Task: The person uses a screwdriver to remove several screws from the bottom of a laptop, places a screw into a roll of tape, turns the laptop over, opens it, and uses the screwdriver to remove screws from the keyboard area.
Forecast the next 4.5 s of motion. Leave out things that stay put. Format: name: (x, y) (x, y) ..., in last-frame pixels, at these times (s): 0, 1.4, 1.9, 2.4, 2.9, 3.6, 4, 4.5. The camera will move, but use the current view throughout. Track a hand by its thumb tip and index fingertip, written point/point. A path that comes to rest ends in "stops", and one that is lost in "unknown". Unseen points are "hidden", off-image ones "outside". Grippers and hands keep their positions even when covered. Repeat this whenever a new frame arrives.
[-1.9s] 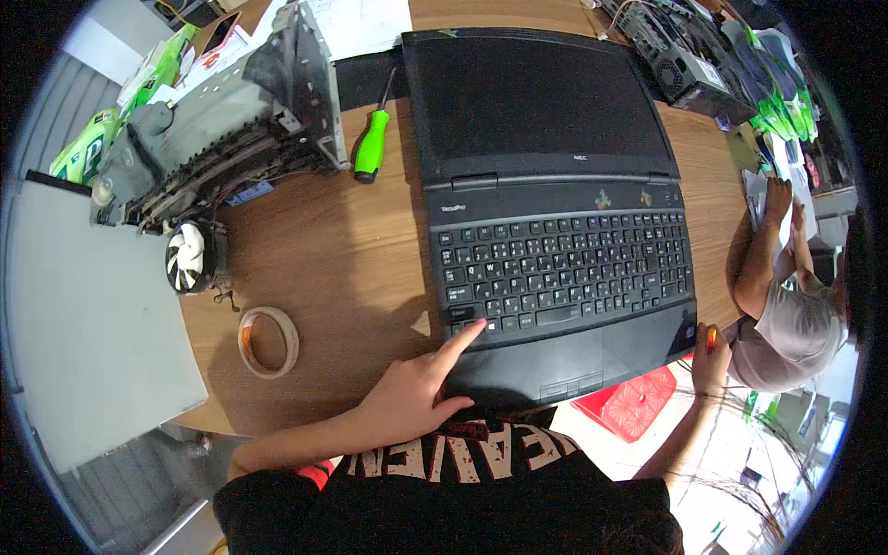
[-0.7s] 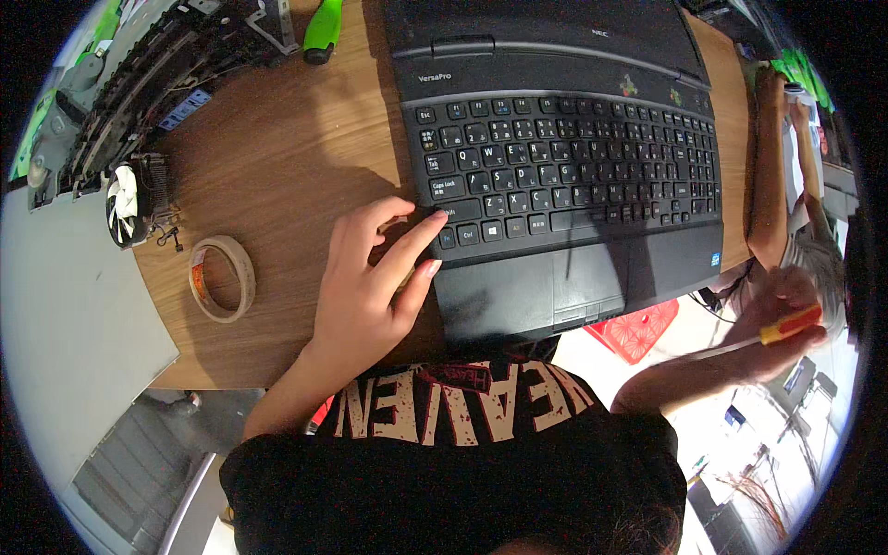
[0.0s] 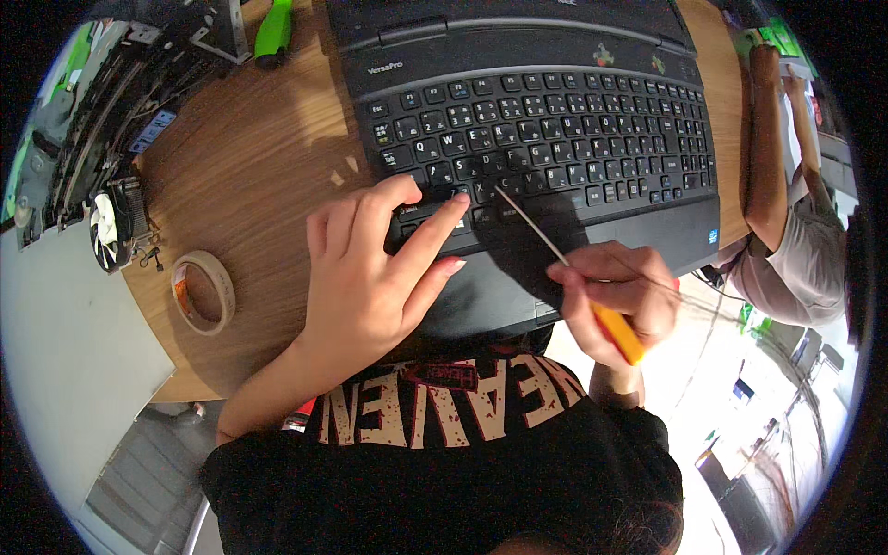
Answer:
orange and yellow screwdriver: (586, 293) (574, 338) (568, 336) (623, 307) (695, 289) (614, 193) (673, 212) (682, 206)
left hand: (438, 261)/(457, 205) (441, 279)/(455, 238) (438, 278)/(453, 240) (482, 245)/(517, 198) (554, 222)/(587, 168) (518, 248)/(564, 184) (538, 328)/(559, 155) (529, 291)/(551, 149)
right hand: (567, 275)/(595, 294) (563, 333)/(583, 351) (560, 325)/(589, 354) (613, 304)/(628, 325) (673, 254)/(688, 269) (591, 208)/(612, 187) (637, 255)/(669, 210) (641, 242)/(672, 202)

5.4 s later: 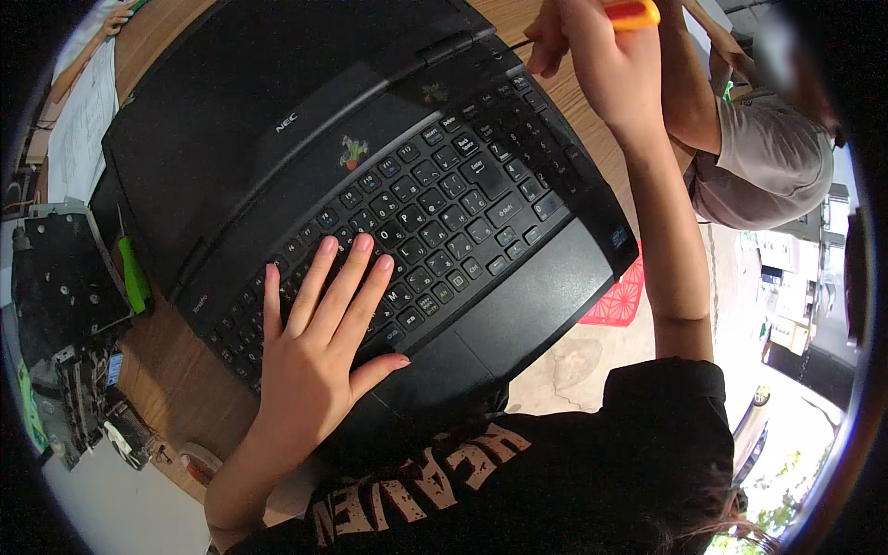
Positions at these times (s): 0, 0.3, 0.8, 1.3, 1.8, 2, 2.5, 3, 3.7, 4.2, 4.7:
orange and yellow screwdriver: (583, 22) (511, 25) (518, 12) outside outside outside outside outside outside outside outside
right hand: outside/(552, 34) outside/(529, 9) outside outside outside outside outside outside outside outside outside

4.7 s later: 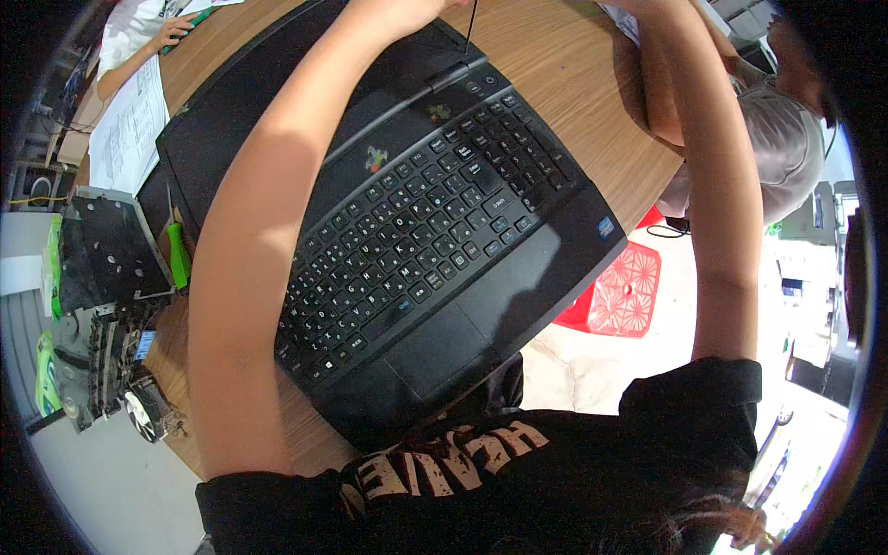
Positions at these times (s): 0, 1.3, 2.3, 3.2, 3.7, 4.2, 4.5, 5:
orange and yellow screwdriver: (473, 17) (486, 33) (488, 36) (654, 134) (636, 120) (626, 144) (585, 105) (163, 224)
roll of masking tape: (220, 441) (220, 441) (220, 441) (220, 441) (234, 431) (264, 368) (270, 362) (267, 370)
left hand: outside (499, 16)/(487, 8) (473, 48)/(464, 41) (198, 447)/(192, 445) (235, 438)/(229, 435) (260, 367)/(254, 364) (272, 369)/(262, 366) (273, 376)/(260, 373)
right hand: outside outside outside (699, 151)/(709, 118) (674, 129)/(681, 96) (671, 149)/(676, 112) (638, 90)/(621, 41) (128, 197)/(140, 185)

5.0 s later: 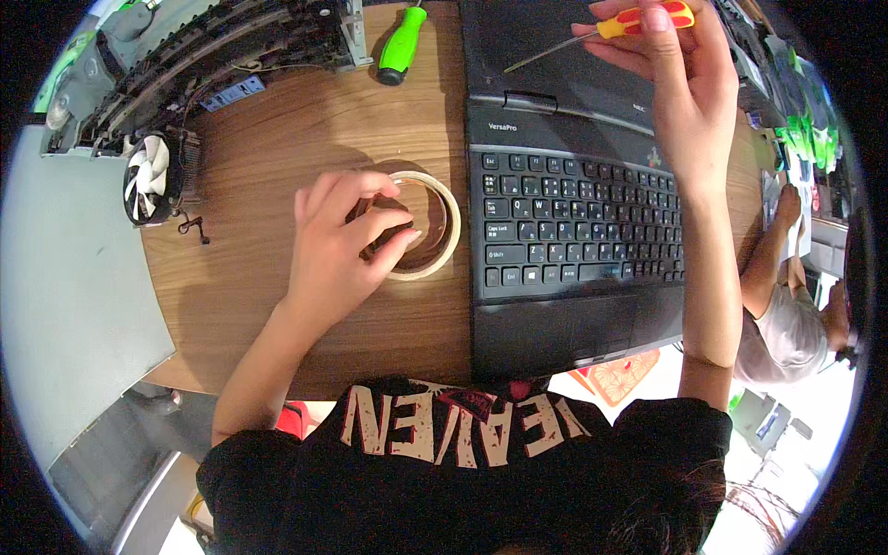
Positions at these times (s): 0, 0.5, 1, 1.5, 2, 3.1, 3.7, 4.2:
orange and yellow screwdriver: (602, 29) (572, 25) (536, 29) (536, 41) (544, 56) (540, 59) (555, 39) (538, 53)
left hand: (402, 235)/(399, 222) (393, 217)/(390, 215) (475, 43)/(497, 9) (543, 3)/(551, 9) (536, 19)/(556, 17) (540, 17)/outside (482, 41)/(494, 15) (476, 81)/(449, 35)
right hand: outside outside outside outside outside outside outside (543, 1)/outside

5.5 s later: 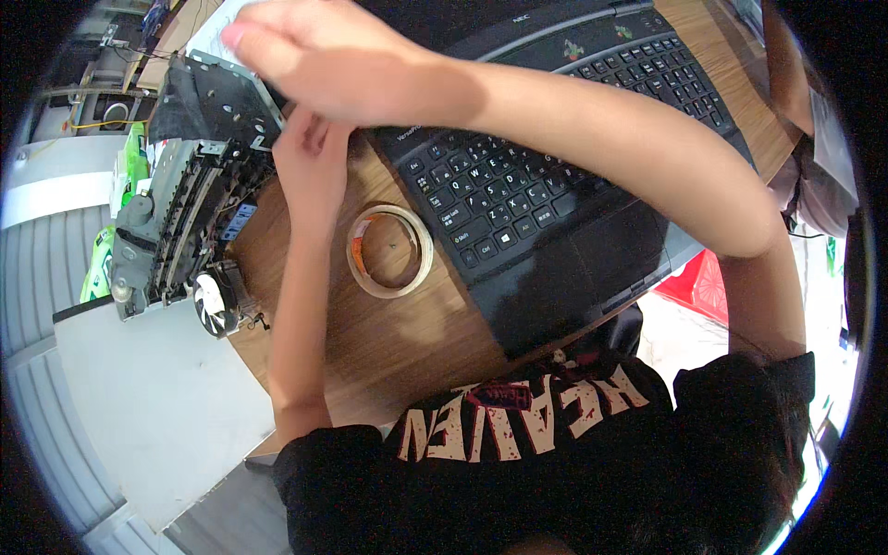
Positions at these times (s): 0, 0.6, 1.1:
left hand: (341, 116)/(337, 101) (372, 123)/(352, 100) (374, 127)/(356, 88)
right hand: (216, 51)/(230, 60) (184, 176)/(271, 150) (213, 47)/(252, 71)

